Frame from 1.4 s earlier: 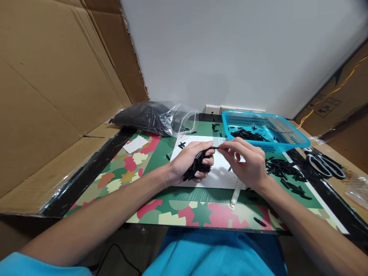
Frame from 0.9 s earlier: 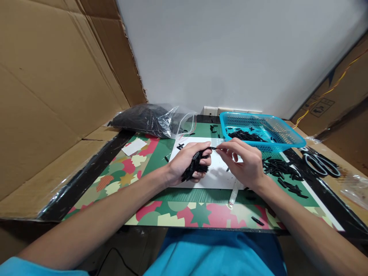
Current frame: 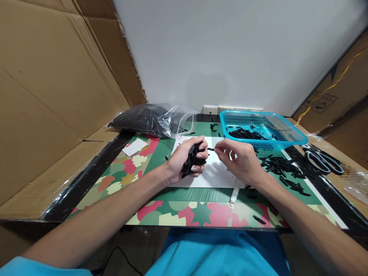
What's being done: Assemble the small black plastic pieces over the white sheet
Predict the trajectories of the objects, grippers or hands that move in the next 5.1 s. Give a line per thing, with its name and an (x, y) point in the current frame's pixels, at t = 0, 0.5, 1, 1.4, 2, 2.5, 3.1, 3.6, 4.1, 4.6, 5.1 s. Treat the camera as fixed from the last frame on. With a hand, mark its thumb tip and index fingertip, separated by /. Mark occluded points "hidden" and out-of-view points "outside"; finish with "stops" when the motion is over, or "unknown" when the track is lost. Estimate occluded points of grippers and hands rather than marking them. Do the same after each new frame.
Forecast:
bunch of small black plastic pieces: (192, 159) (193, 162) (196, 168) (197, 171) (197, 168) stops
small black plastic piece: hidden hidden hidden (208, 157) (216, 147) (214, 146) (214, 146) (214, 147) (214, 146) (217, 145) hidden
left hand: (207, 137)/(200, 149) (210, 137)/(204, 153) (214, 142)/(208, 158) (216, 144)/(214, 158) (213, 140)/(208, 158) (213, 141)/(206, 158) stops
right hand: (218, 151)/(216, 154) (216, 148)/(212, 150) (213, 153)/(210, 154) (209, 161)/(212, 157) (218, 149)/(221, 148) (217, 148)/(218, 149) (219, 146)/(219, 151) (218, 146)/(219, 150) (219, 146)/(219, 151) (222, 143)/(223, 150) (244, 130)/(241, 132)

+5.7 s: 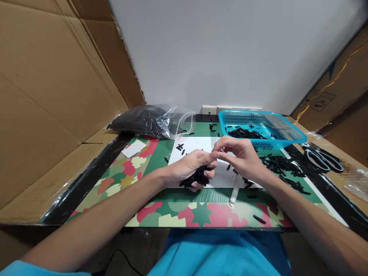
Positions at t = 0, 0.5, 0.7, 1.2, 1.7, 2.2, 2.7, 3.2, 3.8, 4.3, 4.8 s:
bunch of small black plastic pieces: (197, 177) (194, 170) (193, 169) (193, 168) stops
left hand: (220, 152)/(208, 167) (213, 141)/(202, 157) (213, 143)/(202, 159) (212, 142)/(201, 157) stops
right hand: (214, 153)/(214, 157) (217, 149)/(219, 150) (217, 148)/(219, 151) (216, 152)/(217, 150) (216, 153)/(217, 151) (216, 153)/(217, 151) (217, 151)/(216, 152) (217, 153)/(216, 151) (216, 151)/(215, 152) stops

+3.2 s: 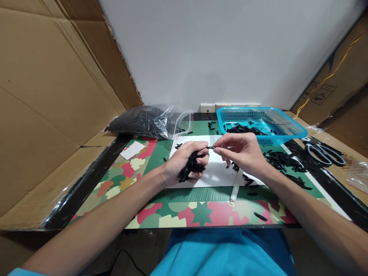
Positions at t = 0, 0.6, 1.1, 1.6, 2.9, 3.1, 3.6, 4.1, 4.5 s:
left hand: (209, 142)/(199, 155) (209, 141)/(198, 155) (208, 140)/(199, 155) (209, 141)/(198, 155) (212, 143)/(208, 161) (211, 142)/(208, 162) (211, 143)/(204, 160) (209, 141)/(203, 159) (209, 141)/(200, 156)
right hand: (214, 151)/(214, 150) (214, 149)/(213, 151) (214, 148)/(213, 152) (213, 151)/(213, 152) (207, 164)/(202, 164) (208, 161)/(204, 162) (213, 148)/(211, 152) (216, 152)/(212, 153) (217, 148)/(215, 152)

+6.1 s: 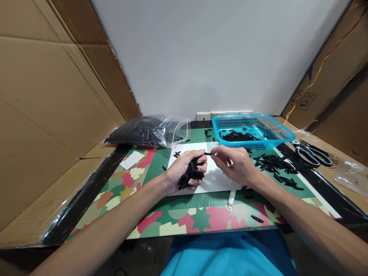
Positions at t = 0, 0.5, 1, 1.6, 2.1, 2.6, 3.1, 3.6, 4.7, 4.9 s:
left hand: (207, 149)/(197, 163) (206, 149)/(197, 163) (206, 149)/(198, 163) (207, 149)/(198, 163) (206, 149)/(198, 162) (206, 149)/(198, 162) (206, 150)/(198, 162) (205, 149)/(198, 162) (206, 147)/(206, 166) (205, 146)/(206, 166)
right hand: (214, 157)/(212, 158) (214, 156)/(212, 158) (214, 155)/(211, 160) (213, 156)/(211, 159) (214, 156)/(211, 159) (212, 157)/(211, 159) (213, 157)/(212, 159) (225, 142)/(224, 144) (205, 163)/(204, 163) (204, 164)/(202, 166)

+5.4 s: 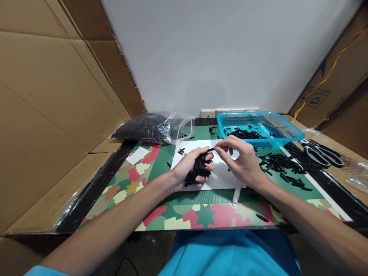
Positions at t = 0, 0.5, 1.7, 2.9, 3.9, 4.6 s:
bunch of small black plastic pieces: (197, 169) (196, 168) (196, 168) (199, 177) (197, 172) (197, 170)
left hand: (211, 146)/(206, 159) (211, 148)/(203, 158) (211, 147)/(203, 158) (219, 152)/(211, 169) (214, 152)/(204, 163) (212, 150)/(203, 159)
right hand: (217, 147)/(217, 152) (218, 149)/(217, 153) (218, 150)/(216, 150) (215, 160)/(215, 161) (218, 151)/(218, 151) (218, 154)/(219, 154)

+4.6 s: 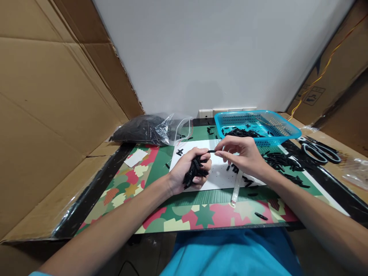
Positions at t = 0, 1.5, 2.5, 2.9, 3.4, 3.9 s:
left hand: (209, 150)/(201, 160) (203, 141)/(204, 165) (213, 150)/(207, 169) (213, 155)/(205, 166) stops
right hand: (215, 154)/(217, 154) (237, 129)/(237, 129) (215, 156)/(216, 157) stops

